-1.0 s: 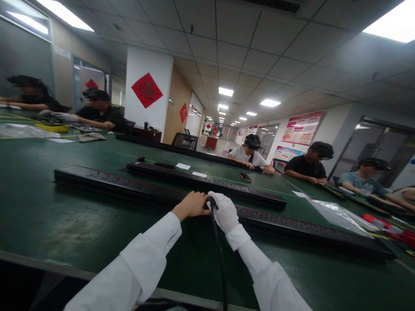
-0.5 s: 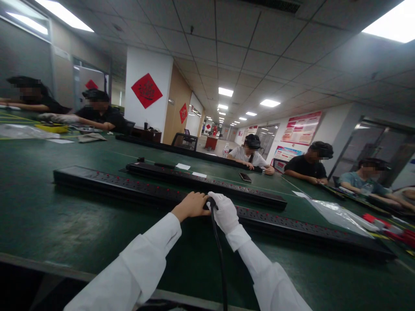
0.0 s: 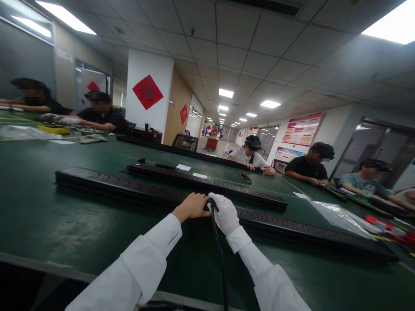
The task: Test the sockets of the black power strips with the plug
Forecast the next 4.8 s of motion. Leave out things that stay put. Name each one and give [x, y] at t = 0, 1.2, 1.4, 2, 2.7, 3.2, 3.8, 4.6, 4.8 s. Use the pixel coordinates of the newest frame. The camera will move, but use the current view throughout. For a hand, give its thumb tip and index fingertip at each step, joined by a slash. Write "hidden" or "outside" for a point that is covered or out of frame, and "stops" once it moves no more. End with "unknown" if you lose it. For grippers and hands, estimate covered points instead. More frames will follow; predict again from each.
right hand: [214, 204]/[210, 193] [215, 205]/[210, 193] [215, 205]/[210, 193] [213, 204]/[210, 193] [208, 201]/[210, 199] [208, 201]/[211, 200] [210, 200]/[214, 200] [217, 206]/[216, 197] [219, 206]/[217, 195]

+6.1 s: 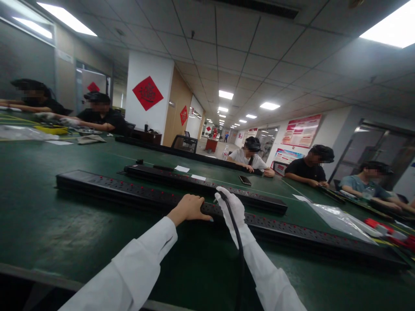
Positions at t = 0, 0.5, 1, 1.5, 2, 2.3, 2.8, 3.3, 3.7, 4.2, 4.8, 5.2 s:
black plug with cable: [222, 196] [211, 200] [207, 204] stops
left hand: [212, 218]/[202, 205] [211, 216]/[202, 205] [209, 215]/[202, 204] [206, 215]/[203, 203] stops
right hand: [219, 195]/[219, 187] [207, 198]/[208, 193] [205, 204]/[204, 196] stops

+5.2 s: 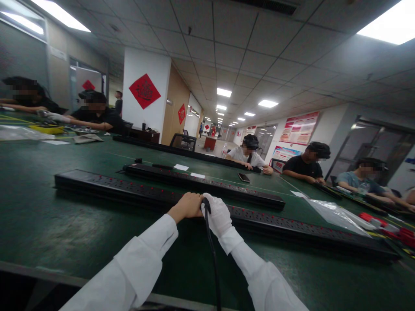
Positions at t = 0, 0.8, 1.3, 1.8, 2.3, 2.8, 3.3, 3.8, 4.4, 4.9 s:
black plug with cable: [206, 203] [207, 203] [206, 202] [206, 204] [210, 204] [214, 205] [214, 204] [215, 202] [211, 194] [205, 198]
left hand: [206, 211]/[203, 201] [205, 212]/[203, 201] [202, 215]/[197, 201] [202, 213]/[196, 202] [205, 215]/[199, 202] [212, 218]/[204, 203] [212, 218]/[205, 203] [210, 215]/[201, 202] [210, 217]/[202, 202] [204, 212]/[200, 200]
right hand: [205, 204]/[204, 195] [204, 202]/[204, 198] [203, 201]/[204, 198] [202, 201]/[203, 199] [205, 202]/[205, 200] [210, 202]/[211, 201] [211, 200]/[212, 201] [212, 199]/[211, 201] [205, 188]/[207, 196] [202, 195]/[198, 191]

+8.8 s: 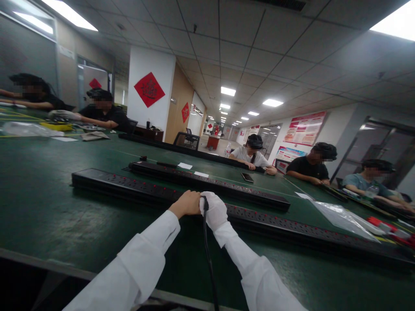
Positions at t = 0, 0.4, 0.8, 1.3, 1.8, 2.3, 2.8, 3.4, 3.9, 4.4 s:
long black power strip with red sockets: [209, 206] [209, 206] [209, 207] [209, 207] [209, 207] [209, 207] [209, 207] [206, 207] [203, 206] [201, 206]

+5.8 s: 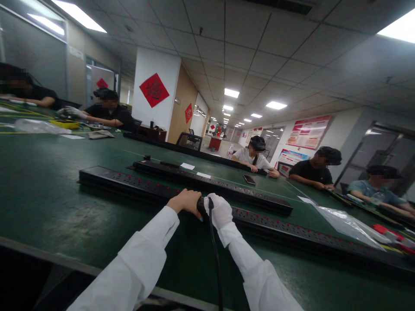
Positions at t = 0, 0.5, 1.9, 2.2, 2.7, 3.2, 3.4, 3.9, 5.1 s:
black plug with cable: [211, 203] [211, 203] [211, 202] [211, 204] [212, 202] [214, 202] [217, 197] [209, 190] [199, 198]
right hand: [207, 198]/[209, 199] [207, 198]/[209, 200] [207, 197]/[209, 200] [208, 197]/[210, 199] [209, 196]/[208, 194] [209, 196]/[209, 191] [214, 189]/[213, 181] [202, 185]/[201, 187] [196, 190]/[199, 189]

